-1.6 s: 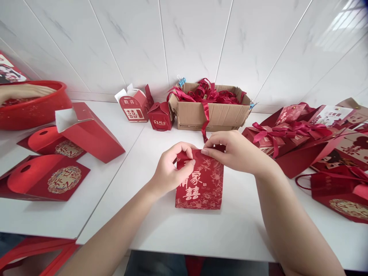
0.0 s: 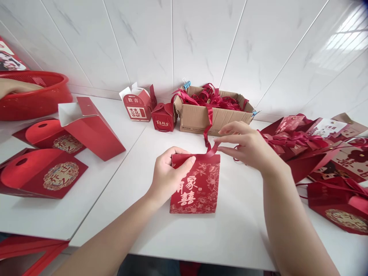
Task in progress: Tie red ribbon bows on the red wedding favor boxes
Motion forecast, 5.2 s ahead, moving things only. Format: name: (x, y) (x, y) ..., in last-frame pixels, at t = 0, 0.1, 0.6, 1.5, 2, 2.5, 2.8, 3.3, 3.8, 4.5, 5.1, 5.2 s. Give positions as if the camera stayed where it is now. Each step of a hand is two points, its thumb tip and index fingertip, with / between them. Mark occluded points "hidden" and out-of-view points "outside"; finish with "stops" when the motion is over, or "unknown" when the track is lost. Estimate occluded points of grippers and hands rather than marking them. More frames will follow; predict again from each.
red floral favor box with gold characters: (195, 184) (196, 184) (207, 190) (193, 188) (191, 186) stops
short red handle strap: (212, 150) (209, 150) (216, 173) (203, 152) (198, 147) stops
left hand: (196, 158)/(189, 161) (197, 160)/(190, 162) (202, 180)/(202, 180) (191, 157)/(185, 161) (188, 154)/(183, 157) (188, 155)/(183, 159) (188, 155)/(183, 159) (189, 154)/(185, 157) (189, 155)/(187, 161) stops
right hand: (219, 147)/(213, 144) (214, 149)/(206, 146) (227, 174)/(211, 173) (194, 159)/(194, 153) (190, 155)/(191, 156) (191, 155)/(191, 156) (191, 156)/(191, 157) (192, 156)/(191, 155) stops

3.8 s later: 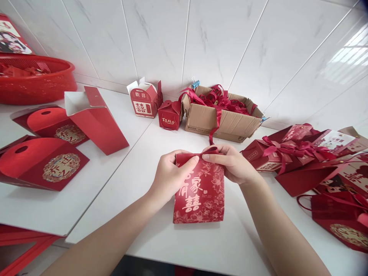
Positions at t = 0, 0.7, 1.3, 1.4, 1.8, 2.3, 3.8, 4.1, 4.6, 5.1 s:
red floral favor box with gold characters: (200, 190) (199, 190) (199, 190) (199, 190) (200, 190) (200, 190) (200, 190) (200, 189) (203, 197) (225, 216)
short red handle strap: (210, 149) (210, 148) (210, 148) (210, 149) (211, 148) (212, 148) (212, 148) (212, 148) (220, 158) (246, 196)
left hand: (199, 156)/(196, 162) (199, 156)/(195, 162) (200, 156)/(196, 161) (200, 156)/(196, 162) (200, 158)/(194, 162) (201, 158)/(196, 160) (202, 155)/(196, 161) (202, 155)/(195, 161) (207, 165)/(201, 172) (222, 201)/(221, 207)
right hand: (203, 157)/(202, 157) (204, 156)/(203, 156) (203, 157)/(203, 156) (204, 156)/(203, 156) (203, 157)/(203, 156) (204, 157)/(202, 156) (204, 156)/(204, 155) (204, 156)/(204, 155) (220, 141)/(213, 148) (201, 155)/(205, 157)

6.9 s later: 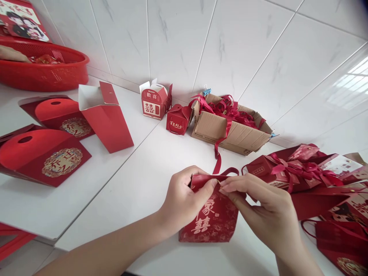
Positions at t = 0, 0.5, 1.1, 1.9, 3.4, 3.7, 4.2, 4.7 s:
red floral favor box with gold characters: (209, 212) (208, 213) (216, 210) (232, 198) (238, 200) (237, 200) (239, 197) (249, 217)
short red handle strap: (231, 170) (232, 171) (233, 184) hidden hidden (269, 239) (258, 220) (250, 205)
left hand: (216, 180)/(212, 187) (215, 182)/(212, 188) (218, 186)/(217, 192) (221, 197)/(232, 198) (226, 218)/(242, 223) (227, 224)/(245, 229) (227, 216)/(244, 225) (229, 210)/(234, 199)
right hand: (231, 189)/(225, 194) (230, 191)/(226, 195) (230, 186)/(228, 181) (236, 201)/(233, 197) (242, 227)/(249, 218) (244, 241)/(239, 219) (238, 226)/(244, 226) (258, 217)/(264, 202)

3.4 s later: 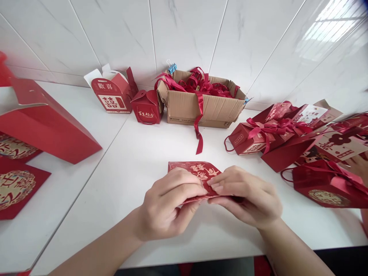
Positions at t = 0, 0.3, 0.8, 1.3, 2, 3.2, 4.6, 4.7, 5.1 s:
red floral favor box with gold characters: (197, 178) (198, 178) (199, 174) (208, 192) (213, 181) (256, 123) (260, 116) stops
plain red favor box with window: (46, 123) (46, 123) (46, 123) (46, 123) (46, 123) (46, 123) (46, 123) (46, 123) (53, 119)
short red handle strap: hidden (239, 203) (230, 188) (223, 176) (216, 156) hidden (276, 95) stops
left hand: (198, 197)/(210, 198) (200, 202)/(214, 202) (198, 194)/(211, 199) (203, 188)/(204, 176) (203, 183)/(196, 159) (198, 178)/(199, 157) unknown
right hand: (213, 201)/(214, 191) (214, 213)/(208, 194) (210, 201)/(213, 199) (226, 186)/(225, 172) (218, 193)/(213, 169) (253, 129)/(265, 128) (224, 144)/(241, 125) stops

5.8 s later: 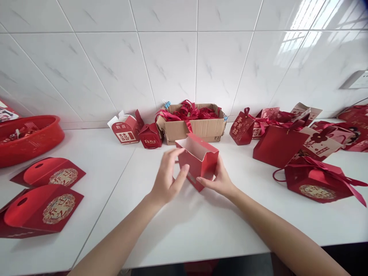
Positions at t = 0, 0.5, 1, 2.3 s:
plain red favor box with window: (198, 162) (195, 175) (193, 185) (196, 199)
left hand: (188, 167)/(185, 150) (178, 173)/(175, 163) (179, 175)/(179, 166) (183, 181)/(187, 175)
right hand: (198, 178)/(206, 153) (208, 184)/(216, 147) (210, 179)/(208, 168) (208, 181)/(206, 173)

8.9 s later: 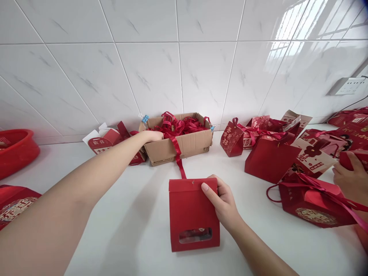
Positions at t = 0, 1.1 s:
plain red favor box with window: (194, 215) (204, 200)
left hand: (167, 138)/(165, 137) (158, 177)/(162, 167)
right hand: (204, 184)/(209, 196) (217, 171)/(214, 172)

